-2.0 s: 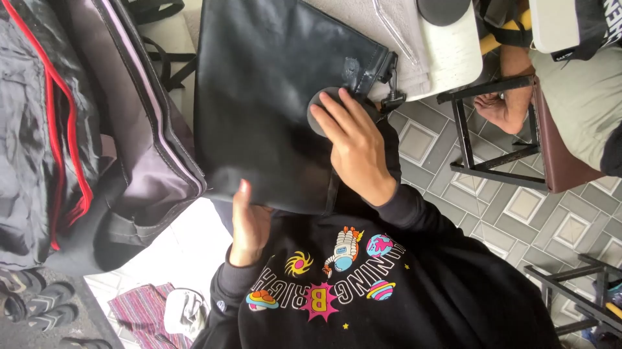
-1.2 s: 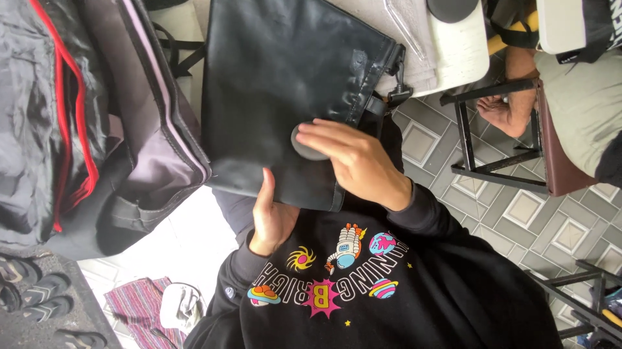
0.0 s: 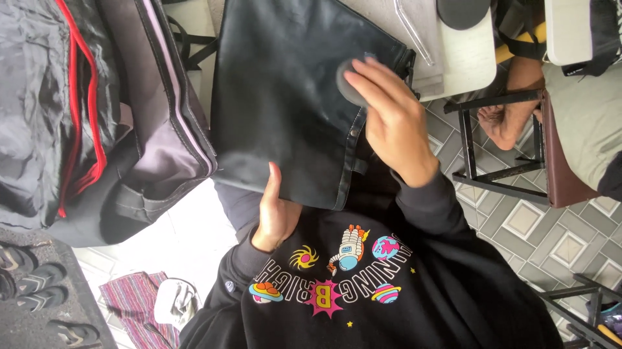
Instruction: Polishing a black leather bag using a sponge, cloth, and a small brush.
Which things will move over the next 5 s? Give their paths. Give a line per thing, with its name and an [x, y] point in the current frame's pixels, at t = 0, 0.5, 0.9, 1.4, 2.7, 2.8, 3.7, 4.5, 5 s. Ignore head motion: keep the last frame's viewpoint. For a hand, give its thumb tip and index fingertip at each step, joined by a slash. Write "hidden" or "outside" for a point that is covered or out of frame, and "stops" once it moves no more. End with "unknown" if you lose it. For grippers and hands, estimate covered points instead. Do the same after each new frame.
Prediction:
round dark grey sponge: [357, 82] [313, 148] [397, 97] [347, 148] [321, 156] [311, 192] [303, 101] [294, 92] [291, 58]
left hand: [270, 165]/[298, 147] [259, 158]/[299, 142] [260, 164]/[299, 150] [254, 156]/[303, 148] [229, 161]/[290, 138] [225, 165]/[287, 142] [221, 160]/[291, 138] [232, 164]/[294, 137] [232, 163]/[298, 140]
right hand: [379, 94]/[350, 73] [327, 155]/[298, 143] [403, 104]/[406, 79] [364, 155]/[338, 149] [340, 159]/[313, 173] [333, 191]/[302, 214] [328, 108]/[293, 120] [315, 105]/[280, 103] [300, 65]/[278, 54]

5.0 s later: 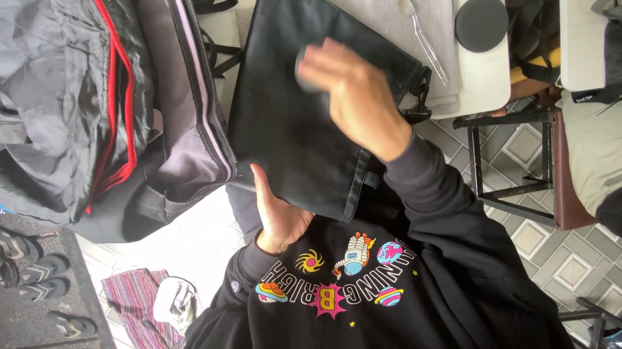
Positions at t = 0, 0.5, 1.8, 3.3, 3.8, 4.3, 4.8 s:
round dark grey sponge: [313, 70] [300, 121] [332, 96] [357, 64] [315, 117] [378, 153] [390, 145]
left hand: [249, 167]/[313, 149] [239, 165]/[308, 143] [245, 170]/[302, 143] [249, 168]/[303, 145] [240, 165]/[311, 146] [246, 170]/[306, 151] [282, 183]/[314, 164]
right hand: [321, 78]/[300, 66] [301, 132]/[284, 124] [360, 108]/[321, 91] [362, 63]/[356, 81] [328, 120]/[302, 119] [390, 153]/[386, 136] [401, 148]/[398, 126]

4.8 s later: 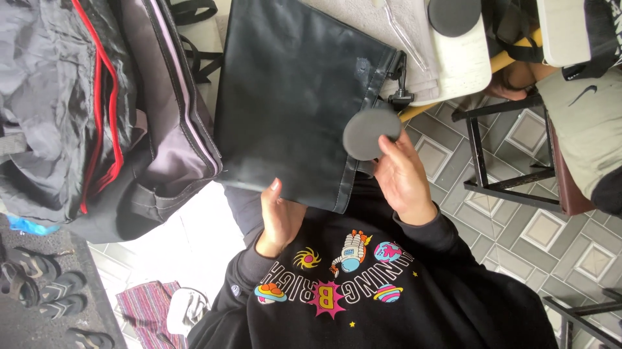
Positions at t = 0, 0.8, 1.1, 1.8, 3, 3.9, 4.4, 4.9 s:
black leather bag: [297, 107] [307, 106] [312, 101] [304, 88] stops
round dark grey sponge: [372, 134] [375, 113] [380, 94] [367, 69] [341, 118] [362, 60] [357, 29] [340, 13]
left hand: [271, 180]/[302, 160] [333, 226]/[344, 211] [323, 216]/[317, 204] [301, 98]/[262, 59] [324, 58]/[288, 20] [351, 87]/[310, 5] stops
right hand: [383, 136]/[379, 116] [391, 116]/[390, 95] [392, 90]/[388, 69] [379, 65]/[385, 50] [367, 119]/[335, 113] [374, 62]/[350, 66] [355, 52]/[349, 48] [351, 31]/[337, 23]

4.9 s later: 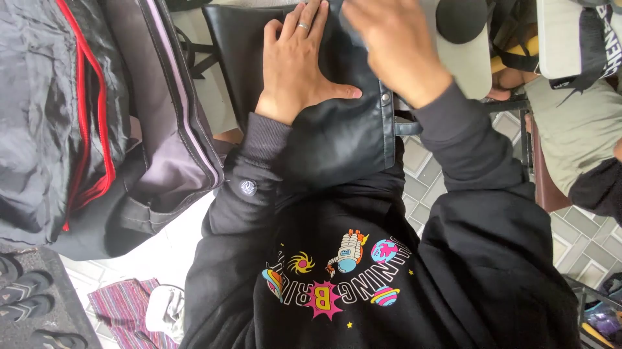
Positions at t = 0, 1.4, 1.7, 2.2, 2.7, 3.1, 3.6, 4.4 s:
round dark grey sponge: [358, 17] hidden [388, 53] [390, 50] [392, 32] [343, 110] [317, 121] [465, 15]
left hand: [361, 94]/[322, 2] [359, 95]/[321, 2] [358, 95]/[321, 5] [357, 96]/[321, 5] [354, 79]/[320, 4] [314, 16]/outside [314, 12]/outside [352, 56]/[317, 5]

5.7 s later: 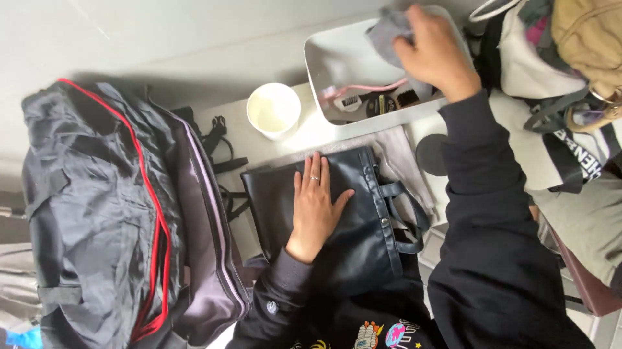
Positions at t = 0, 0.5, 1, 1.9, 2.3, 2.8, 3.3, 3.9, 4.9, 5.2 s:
black leather bag: [326, 221] [322, 222] [321, 223] [318, 220] [320, 217] [319, 218] [319, 221] [319, 222] stops
small grey cloth: [391, 35] [394, 104] [398, 186] [401, 194] [435, 187] [436, 177] [412, 175] [406, 169] [387, 225] [411, 254]
left hand: [355, 192]/[325, 158] [353, 191]/[337, 161] [364, 199]/[335, 162] [364, 200]/[332, 161] [362, 200]/[332, 160] [363, 200]/[331, 161] [365, 201]/[315, 157] [293, 198]/[297, 174] [282, 197]/[295, 175] [278, 199]/[295, 177]

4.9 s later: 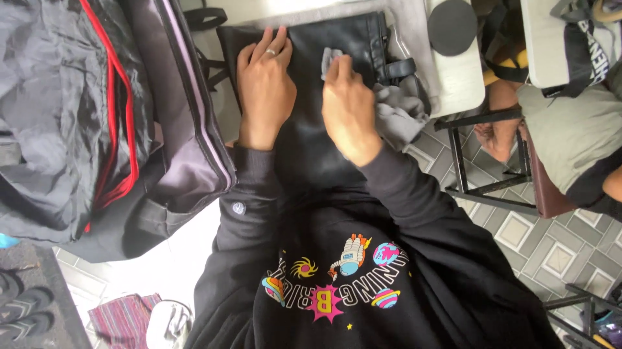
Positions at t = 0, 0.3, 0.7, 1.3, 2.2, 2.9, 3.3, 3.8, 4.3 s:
black leather bag: [306, 102] [309, 102] [308, 101] [308, 99] [307, 102] [316, 104] [319, 110] [315, 113] [312, 110]
small grey cloth: [391, 109] [413, 138] [390, 101] [406, 132] [371, 110] [356, 105] [373, 133] [366, 110] [360, 97]
right hand: [343, 83]/[339, 61] [365, 120]/[363, 104] [343, 62]/[339, 55] [366, 102]/[366, 86] [316, 70]/[315, 72] [296, 77]/[290, 60] [332, 106]/[330, 91] [318, 72]/[318, 64] [319, 47]/[320, 44]

